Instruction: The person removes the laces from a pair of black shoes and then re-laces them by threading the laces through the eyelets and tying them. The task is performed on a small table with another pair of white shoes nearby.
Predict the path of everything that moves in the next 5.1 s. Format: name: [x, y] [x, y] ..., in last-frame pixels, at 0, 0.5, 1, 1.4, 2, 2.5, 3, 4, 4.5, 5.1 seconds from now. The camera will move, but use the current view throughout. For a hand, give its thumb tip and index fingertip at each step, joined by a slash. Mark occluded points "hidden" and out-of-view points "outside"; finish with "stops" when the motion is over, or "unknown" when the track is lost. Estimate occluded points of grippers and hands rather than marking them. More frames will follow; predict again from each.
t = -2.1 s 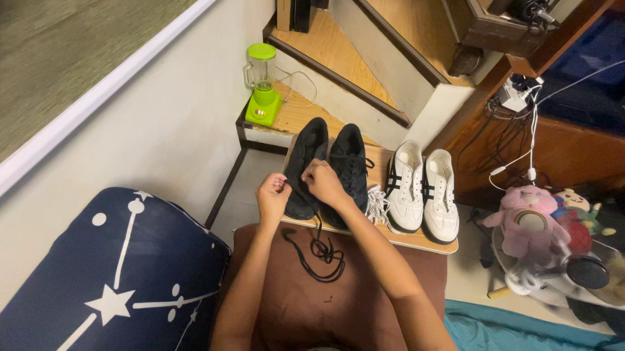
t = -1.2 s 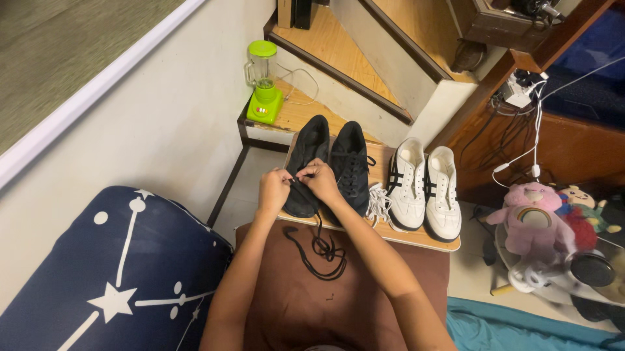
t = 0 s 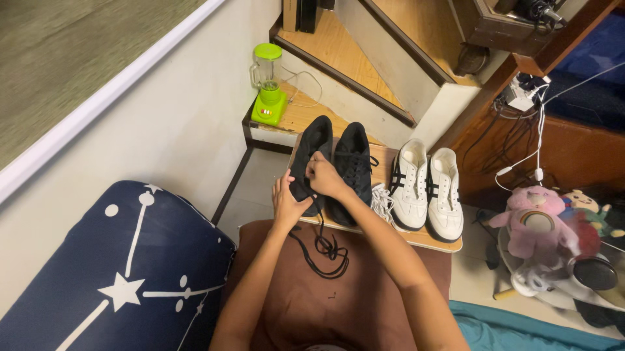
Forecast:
black shoelace: [323, 247] [323, 236] [318, 208] [318, 215] [316, 216] [318, 206] [324, 224] [329, 240] [331, 232] [329, 240]
left hand: [313, 198]/[289, 170] [310, 198]/[288, 173] [312, 199]/[289, 176] [313, 199]/[290, 176] [313, 199]/[290, 176] [312, 199]/[292, 176] [306, 197]/[309, 188] [313, 227]/[314, 222] [315, 210]/[322, 200] [300, 210]/[291, 194]
right hand: [312, 176]/[310, 175] [332, 152]/[328, 150] [397, 111]/[395, 109] [340, 147]/[340, 141] [312, 163]/[312, 156] [360, 107]/[362, 101] [316, 174]/[325, 170] [321, 203]/[319, 195] [335, 233]/[338, 226] [364, 258]/[356, 252]

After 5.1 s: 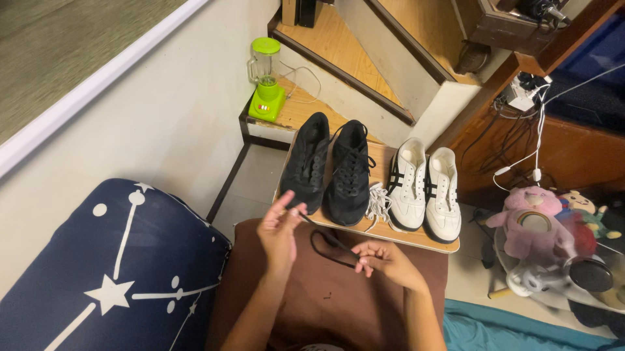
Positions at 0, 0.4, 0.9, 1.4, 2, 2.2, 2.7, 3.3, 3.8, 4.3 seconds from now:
black shoelace: [327, 241] [308, 222] [314, 262] [319, 255] [310, 237] [320, 238] [323, 237] stops
left hand: [297, 210]/[289, 193] [247, 198]/[241, 183] [301, 221]/[305, 213] [324, 241]/[326, 241] [301, 210]/[305, 208] [302, 191]/[302, 186] [309, 183]/[310, 179] [314, 183]/[314, 175] [313, 187]/[312, 180] [315, 186]/[309, 183]
right hand: [362, 260]/[354, 253] [399, 259]/[392, 254] [376, 256]/[373, 252] [349, 248]/[347, 243] [369, 199]/[363, 193] [349, 188]/[342, 183] [326, 183]/[322, 180] [323, 188]/[319, 184] [325, 186]/[314, 180] [310, 177]/[316, 174]

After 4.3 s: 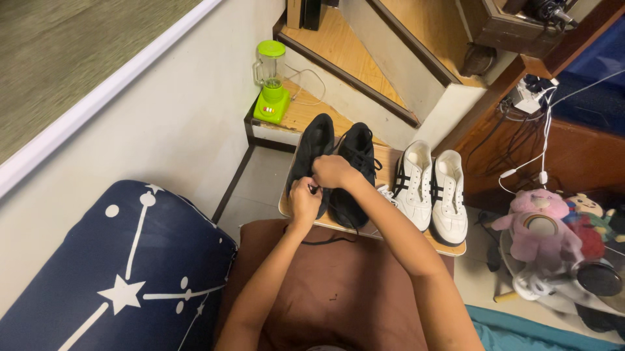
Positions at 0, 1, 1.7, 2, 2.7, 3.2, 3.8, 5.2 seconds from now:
black shoelace: [332, 238] [334, 239] [330, 199] [336, 158] [333, 190] [332, 213] [332, 186] [395, 160]
left hand: [320, 188]/[314, 185] [323, 192]/[312, 182] [324, 197]/[311, 183] [324, 197]/[310, 183] [326, 219]/[336, 207] [331, 206]/[343, 195] [322, 219]/[337, 204] [326, 185]/[323, 179]
right hand: [315, 179]/[321, 176] [313, 179]/[322, 169] [344, 122]/[344, 123] [375, 88]/[374, 92] [324, 170]/[335, 161] [328, 169]/[328, 167] [336, 130]/[337, 130] [479, 151]/[475, 149]

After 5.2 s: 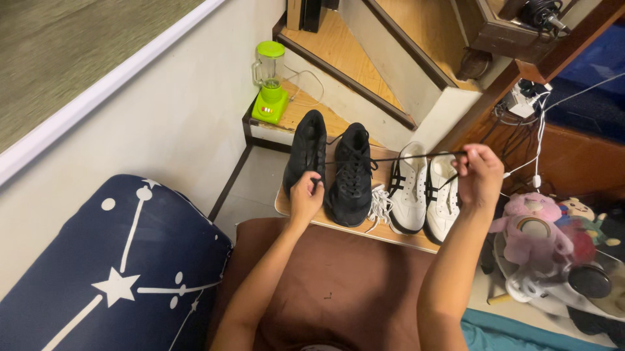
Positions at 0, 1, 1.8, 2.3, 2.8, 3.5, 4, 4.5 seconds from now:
black shoelace: [391, 159] [382, 194] [388, 201] [356, 189] [336, 222] [343, 221] [343, 199] [377, 191]
left hand: [322, 183]/[319, 177] [343, 161]/[349, 156] [346, 139]/[352, 135] [343, 179]/[343, 176] [320, 246]/[321, 244] [327, 236]/[324, 234] [353, 197]/[357, 184] [337, 210]/[335, 216]
right hand: [473, 150]/[469, 148] [445, 203]/[444, 194] [427, 208]/[419, 205] [381, 193]/[373, 195] [372, 179]/[364, 181] [374, 181]/[370, 165] [354, 183]/[349, 183] [435, 161]/[434, 159]

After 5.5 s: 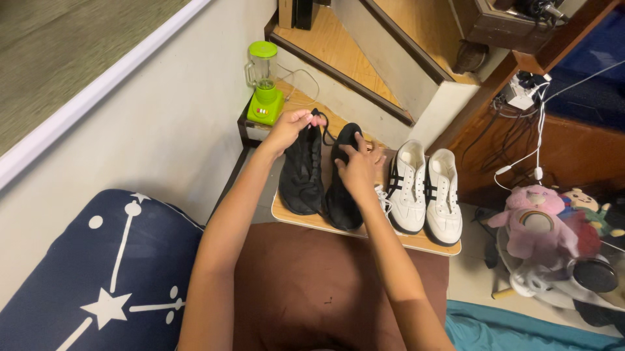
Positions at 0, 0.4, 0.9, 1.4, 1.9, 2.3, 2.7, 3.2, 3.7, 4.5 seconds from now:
black shoelace: [321, 127] [321, 121] [313, 119] [312, 146] [313, 135] [316, 121] [329, 110] [325, 111] [328, 113] [317, 111]
left hand: [310, 116]/[315, 126] [320, 117]/[323, 125] [309, 107]/[315, 114] [308, 149]/[309, 143] [312, 157]/[310, 153] [313, 158]/[310, 155] [315, 161]/[311, 158] [310, 157]/[315, 145] [309, 158]/[314, 139] [325, 203]/[286, 175]
right hand: [338, 165]/[341, 147] [314, 137]/[312, 128] [306, 154]/[306, 156] [307, 145]/[314, 145] [312, 125]/[321, 129] [317, 110]/[326, 113] [335, 93]/[337, 101] [328, 97]/[327, 102] [332, 99]/[331, 104] [319, 96]/[320, 102]

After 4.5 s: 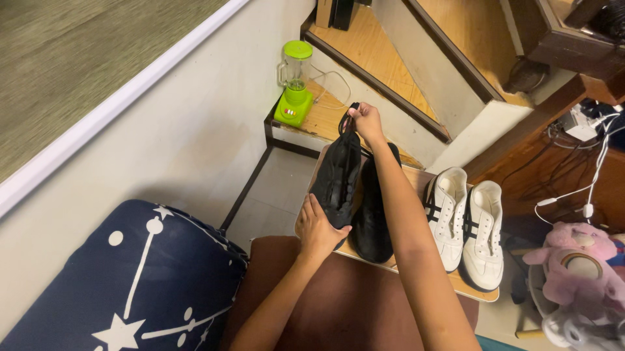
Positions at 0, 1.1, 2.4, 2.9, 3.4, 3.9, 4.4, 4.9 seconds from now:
black sneaker: [335, 187] [332, 188] [321, 192] [319, 191] [319, 191] [328, 191] [330, 197] [332, 199]
black shoelace: [348, 124] [365, 148] [410, 198] [290, 205] [281, 208] [256, 249] [256, 249] [331, 223]
left hand: [348, 228]/[309, 193] [323, 209]/[318, 192] [286, 174]/[291, 175] [208, 164]/[210, 159] [269, 193]/[266, 184] [316, 224]/[295, 201] [315, 223]/[303, 209] [320, 205]/[319, 204]
right hand: [351, 109]/[351, 115] [369, 117]/[365, 119] [490, 165]/[484, 163] [435, 189]/[430, 186] [366, 218]/[379, 208] [359, 262]/[357, 222] [374, 231]/[390, 222] [344, 224]/[346, 215]

